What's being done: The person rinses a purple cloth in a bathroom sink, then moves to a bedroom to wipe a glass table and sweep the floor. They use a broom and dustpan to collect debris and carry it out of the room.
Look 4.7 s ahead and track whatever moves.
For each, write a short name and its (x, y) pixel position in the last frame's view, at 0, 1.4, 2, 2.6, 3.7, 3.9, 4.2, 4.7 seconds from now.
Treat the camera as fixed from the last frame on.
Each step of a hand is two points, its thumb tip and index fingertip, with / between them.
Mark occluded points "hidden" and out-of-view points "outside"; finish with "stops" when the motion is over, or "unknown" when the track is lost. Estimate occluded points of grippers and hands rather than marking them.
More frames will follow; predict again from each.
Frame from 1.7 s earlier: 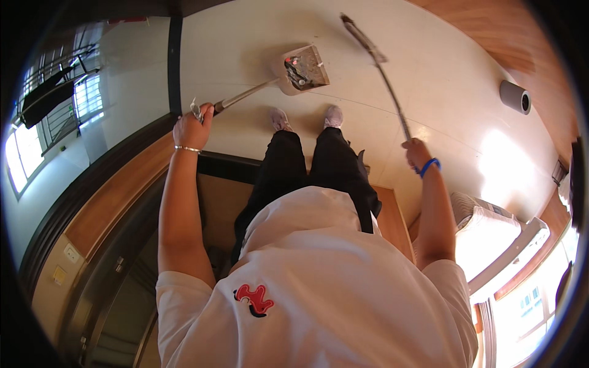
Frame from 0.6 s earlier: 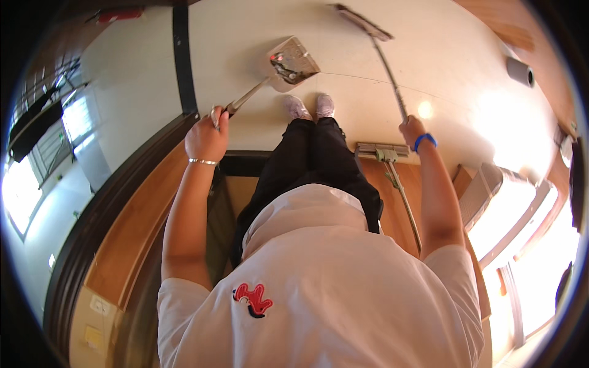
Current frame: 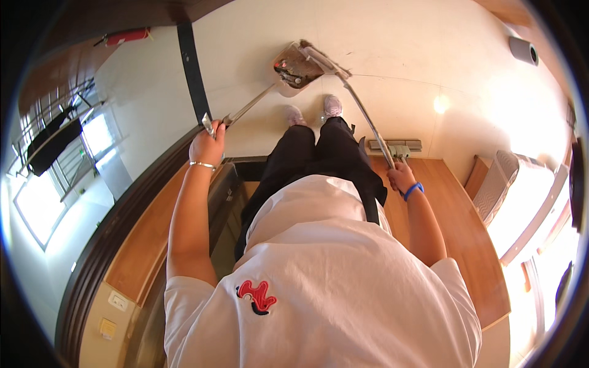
long-handled beige dustpan: (294, 70) (171, 91) (132, 86) (133, 105) (138, 111) stops
broom with metal handle: (339, 74) (175, 83) (121, 76) (131, 94) (125, 109) (122, 103) (129, 90) (139, 91)
left hand: (222, 124)/(220, 123) (168, 130)/(180, 127) (150, 112)/(158, 105) (159, 116)/(165, 112) (158, 111)/(164, 108) (159, 114)/(165, 111) stops
right hand: (388, 170)/(389, 171) (215, 111)/(217, 112) (150, 57)/(153, 57) (132, 61)/(133, 62) (97, 54)/(104, 54) (90, 40)/(98, 40) (122, 37)/(128, 39) (130, 44)/(130, 44)

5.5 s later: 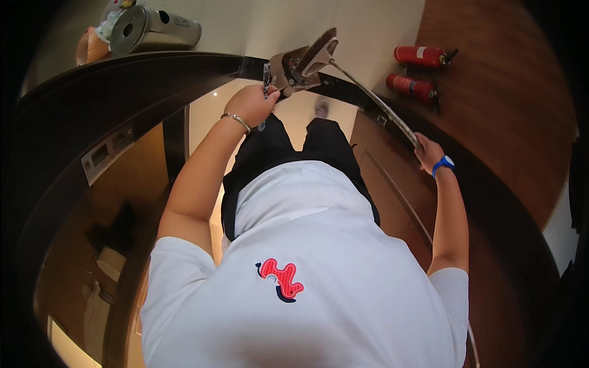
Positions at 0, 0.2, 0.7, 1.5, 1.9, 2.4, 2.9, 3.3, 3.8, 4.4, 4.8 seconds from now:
long-handled beige dustpan: (292, 72) (308, 69) (321, 67) (321, 60) (322, 66) (318, 68) (289, 72) (281, 73) (280, 71) (272, 69) (269, 68)
broom with metal handle: (331, 63) (336, 55) (352, 51) (381, 38) (408, 20) (393, 20) (369, 31) (336, 49) (337, 48) (323, 48) (325, 47)
left hand: (276, 94)/(273, 94) (279, 96)/(274, 95) (278, 98)/(270, 96) (279, 102)/(272, 100) (278, 96)/(271, 95) (277, 95)/(272, 94) (278, 108)/(274, 108) (279, 96)/(277, 103) (282, 92)/(277, 101) (281, 96)/(277, 105) (284, 98)/(280, 102)
right hand: (418, 150)/(417, 134) (418, 111)/(417, 104) (433, 85)/(424, 79) (475, 77)/(468, 70) (516, 82)/(509, 73) (502, 95)/(498, 98) (464, 117)/(457, 116) (408, 120)/(402, 118) (378, 113)/(375, 113) (374, 114)/(370, 114) (374, 120)/(375, 121)

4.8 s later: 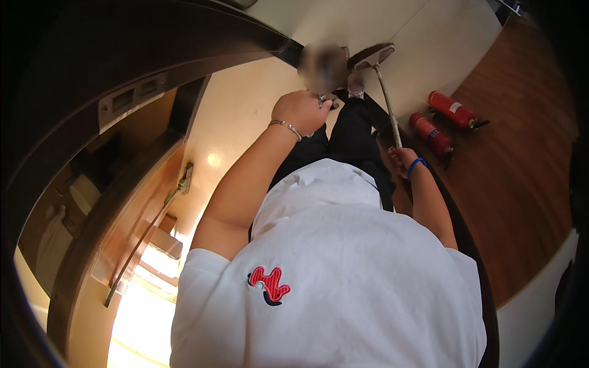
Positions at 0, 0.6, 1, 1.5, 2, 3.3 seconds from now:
long-handled beige dustpan: (323, 68) (322, 66) (326, 72) (372, 32) outside outside
broom with metal handle: (376, 66) (373, 68) (419, 64) (469, 68) (448, 66) (439, 23)
left hand: (326, 104)/(320, 104) (324, 102)/(315, 105) (314, 103)/(309, 104) (277, 71)/(278, 78) (336, 9)/(326, 11) outside
right hand: (392, 151)/(393, 153) (389, 146)/(390, 149) (448, 193)/(444, 193) (473, 177)/(470, 176) (465, 134)/(462, 135) (464, 113)/(463, 114)

